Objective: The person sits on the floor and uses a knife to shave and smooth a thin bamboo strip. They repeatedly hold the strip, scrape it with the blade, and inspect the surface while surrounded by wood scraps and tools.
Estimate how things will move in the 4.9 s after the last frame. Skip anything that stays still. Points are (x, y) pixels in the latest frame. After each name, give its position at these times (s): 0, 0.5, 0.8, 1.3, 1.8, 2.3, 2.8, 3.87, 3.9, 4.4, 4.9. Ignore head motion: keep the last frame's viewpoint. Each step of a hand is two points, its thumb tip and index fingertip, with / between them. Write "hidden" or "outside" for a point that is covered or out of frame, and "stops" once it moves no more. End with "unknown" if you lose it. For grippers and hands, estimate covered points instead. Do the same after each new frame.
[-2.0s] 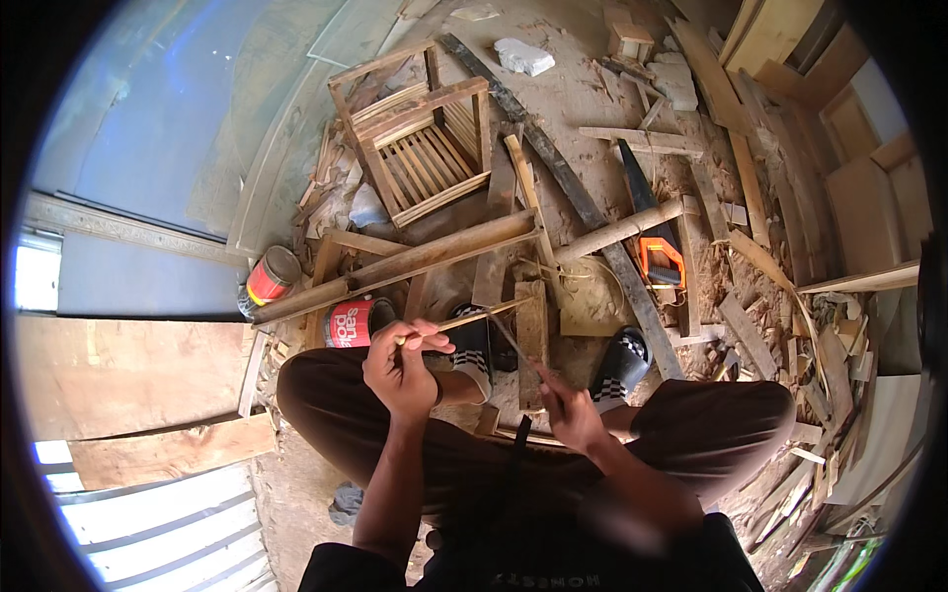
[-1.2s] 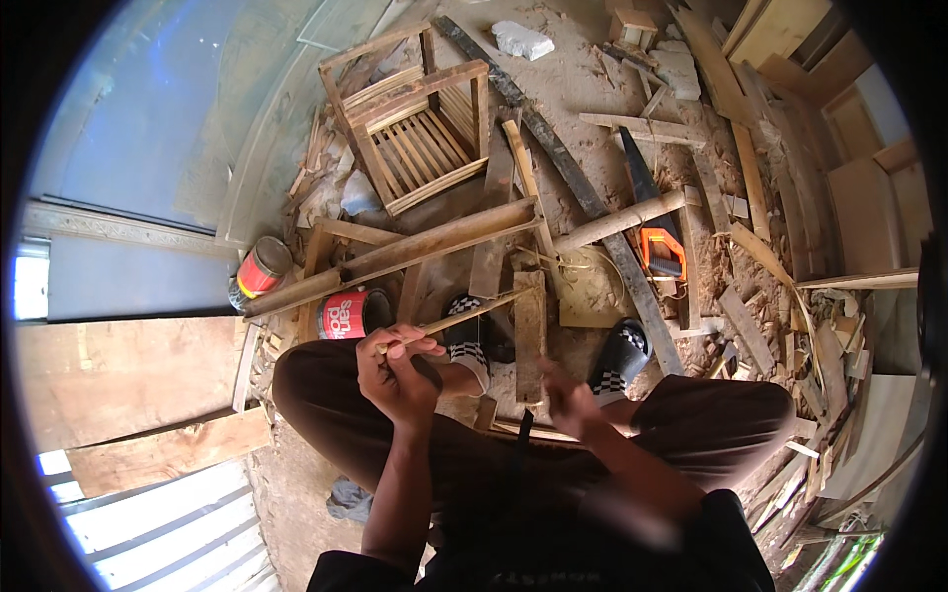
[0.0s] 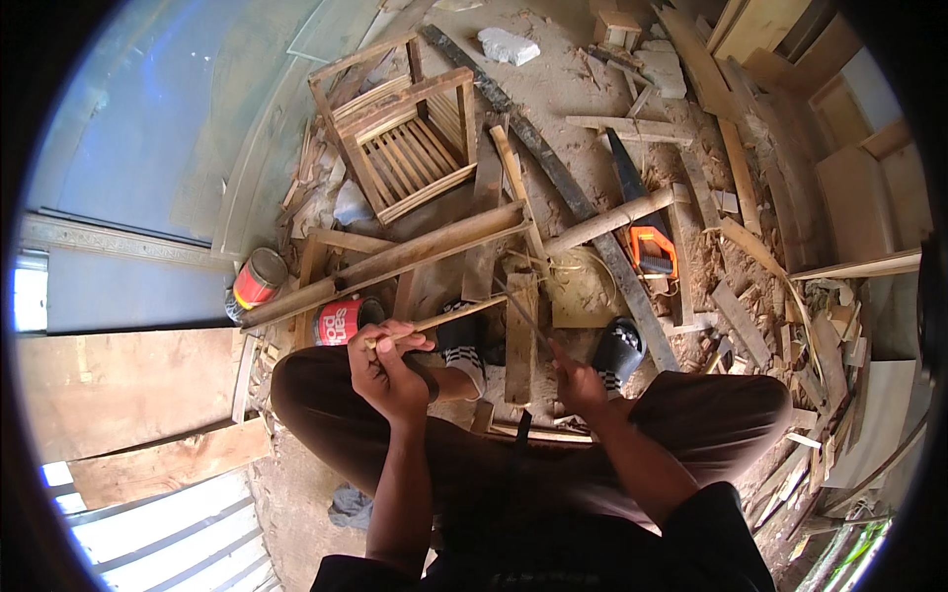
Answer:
thin bamboo strip: (452, 315) (455, 316) (460, 321) (456, 318) (457, 312) (442, 317) (401, 265) (507, 115) (505, 111) (534, 12) outside
long knife with wooden handle: (541, 336) (567, 347) (493, 366) (482, 361) (543, 355) (548, 355) (566, 349) (724, 149) (722, 147) (704, 152) (644, 147)
left hand: (380, 335)/(385, 327) (382, 333)/(389, 320) (395, 342)/(406, 331) (389, 340)/(402, 330) (378, 329)/(393, 320) (373, 330)/(387, 321) (288, 288)/(311, 267) (309, 116)/(321, 106) (307, 115)/(320, 104) (533, 66)/(534, 66) (560, 64)/(572, 57)
right hand: (556, 368)/(553, 342) (564, 364)/(562, 345) (517, 399)/(508, 361) (521, 397)/(510, 365) (547, 375)/(546, 354) (548, 365)/(548, 348) (562, 349)/(567, 339) (722, 158)/(696, 168) (714, 154)/(692, 164) (693, 147)/(682, 145) (629, 153)/(609, 159)

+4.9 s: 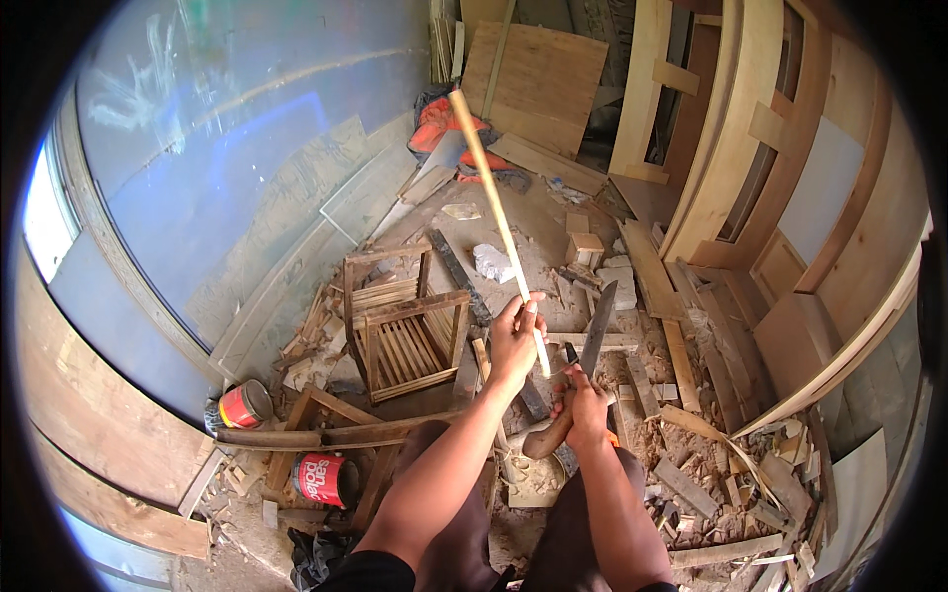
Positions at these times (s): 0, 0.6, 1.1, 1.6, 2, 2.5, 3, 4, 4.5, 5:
thin bamboo strip: (501, 222) (611, 279) (614, 347) (608, 361) (580, 361) (488, 339) (414, 413) (438, 460) stops
long knife with wooden handle: (588, 360) (623, 356) (642, 370) (643, 370) (638, 377) (579, 392) (603, 407) (480, 505) (486, 513) (457, 496)
left hand: (536, 304)/(545, 296) (528, 332)/(528, 337) (524, 363)/(519, 364) (520, 372)/(515, 369) (466, 348)/(468, 342) (379, 306)/(403, 308) (366, 382)/(375, 381) (407, 452)/(411, 453) (405, 452)/(409, 454) (399, 453)/(404, 452)
right hand: (577, 365)/(563, 369) (623, 348)/(608, 340) (651, 353)/(645, 342) (648, 352)/(644, 348) (651, 357)/(644, 355) (587, 363)/(573, 372) (610, 380)/(580, 387) (486, 528)/(484, 516) (487, 529)/(487, 520) (473, 528)/(471, 511)

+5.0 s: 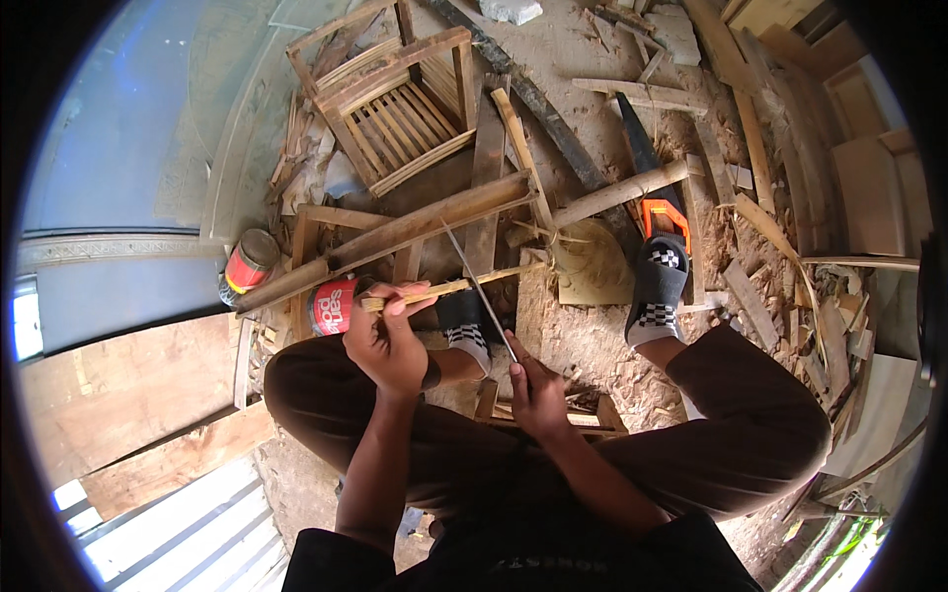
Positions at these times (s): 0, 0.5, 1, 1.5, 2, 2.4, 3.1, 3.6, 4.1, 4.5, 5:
thin bamboo strip: (455, 286) (455, 292) (484, 298) (474, 290) (451, 276) (433, 274) (429, 279) (461, 281) (442, 286) (449, 286) (462, 276)
long knife with wooden handle: (492, 315) (523, 317) (525, 317) (531, 313) (492, 320) (500, 300) (505, 314) (531, 308) (528, 304) (517, 306) (553, 309)
left hand: (390, 294)/(401, 287) (417, 291)/(424, 285) (450, 290)/(456, 281) (440, 277)/(447, 266) (381, 255)/(389, 241) (360, 257)/(372, 243) (376, 258)/(387, 245) (416, 255)/(422, 241) (389, 274)/(397, 264) (385, 277)/(391, 266) (400, 269)/(407, 260)
right hand: (516, 360)/(513, 334) (534, 357)/(533, 338) (536, 353)/(533, 335) (532, 342)/(529, 331) (497, 344)/(495, 327) (494, 335)/(502, 318) (501, 335)/(502, 323) (532, 333)/(526, 327) (532, 323)/(527, 323) (526, 331)/(524, 326) (554, 331)/(553, 328)

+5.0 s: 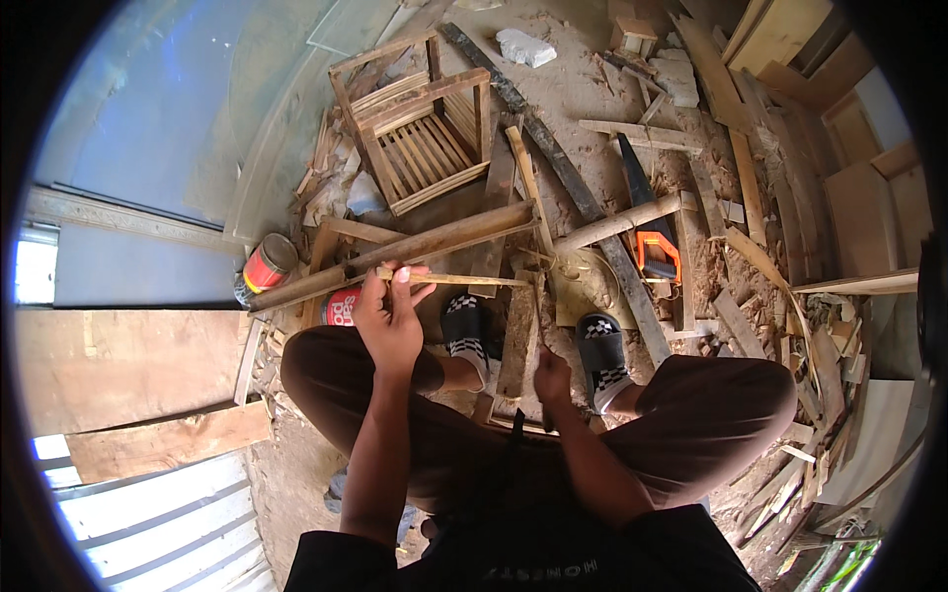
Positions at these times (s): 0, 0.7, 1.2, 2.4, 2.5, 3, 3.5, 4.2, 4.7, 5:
long knife with wooden handle: (539, 329) (489, 321) (514, 336) (525, 333) (500, 321) (528, 334) (547, 336) (533, 329) (486, 318) (529, 329)
left hand: (404, 269)/(409, 264) (398, 281)/(407, 273) (406, 278)/(414, 273) (413, 277)/(420, 273) (418, 279)/(425, 275) (413, 277)/(418, 274) (411, 276)/(416, 271) (399, 273)/(404, 271) (404, 278)/(405, 277) (409, 279)/(411, 280)
right hand: (539, 348)/(539, 347) (507, 364)/(508, 342) (521, 372)/(522, 355) (530, 363)/(531, 353) (524, 368)/(523, 351) (533, 360)/(533, 351) (544, 345)/(546, 338) (544, 352)/(545, 352) (517, 351)/(509, 338) (537, 345)/(534, 353)

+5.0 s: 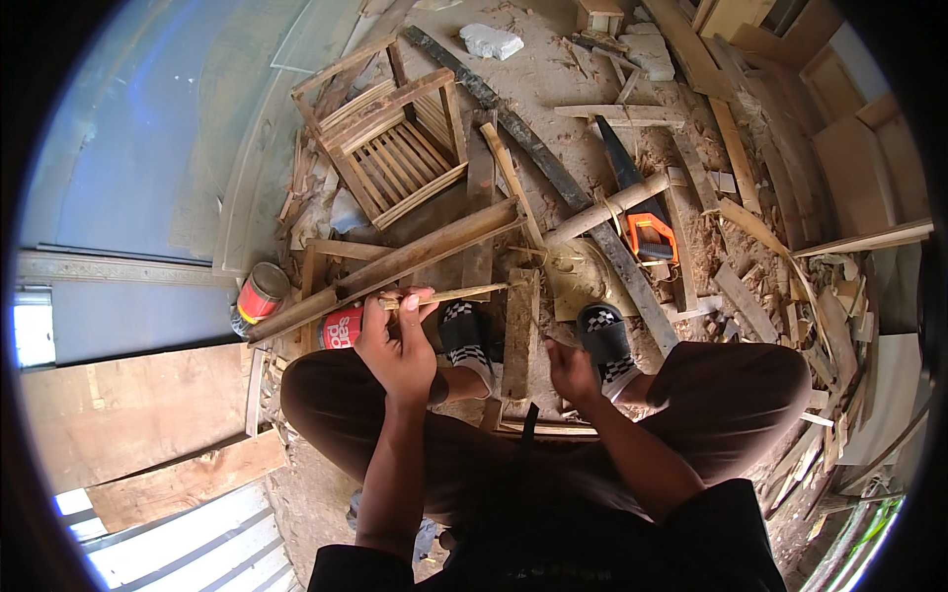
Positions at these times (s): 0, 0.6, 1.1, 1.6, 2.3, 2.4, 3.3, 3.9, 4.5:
thin bamboo strip: (449, 295) (456, 293) (458, 299) (459, 294) (469, 287) (462, 290) (441, 297) (455, 288) (443, 293)
long knife with wooden handle: (539, 329) (479, 300) (485, 300) (533, 313) (549, 324) (550, 323) (498, 294) (547, 322) (499, 305)
left hand: (406, 294)/(409, 294) (410, 296)/(412, 296) (416, 303)/(419, 304) (419, 291)/(422, 293) (432, 285)/(435, 288) (424, 289)/(427, 291) (405, 299)/(411, 296) (399, 290)/(403, 282) (395, 293)/(403, 286)
right hand: (549, 344)/(546, 352) (507, 336)/(501, 328) (516, 336)/(512, 329) (541, 328)/(537, 330) (550, 341)/(553, 347) (552, 337)/(555, 349) (515, 320)/(517, 349) (547, 338)/(552, 355) (518, 330)/(521, 354)

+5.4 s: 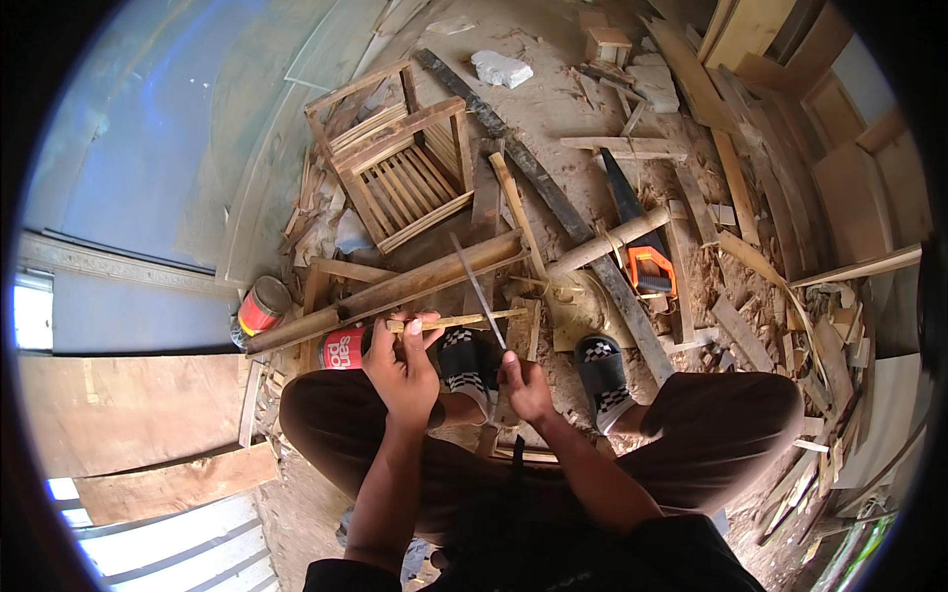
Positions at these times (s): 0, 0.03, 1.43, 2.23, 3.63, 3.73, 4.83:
long knife with wooden handle: (487, 314) (481, 314) (512, 327) (499, 332) (536, 345) (511, 318) (526, 337)
right hand: (516, 353)/(514, 383) (504, 352)/(503, 383) (526, 350)/(520, 373) (515, 364)/(515, 380) (539, 357)/(541, 382) (526, 349)/(526, 372) (530, 354)/(529, 376)

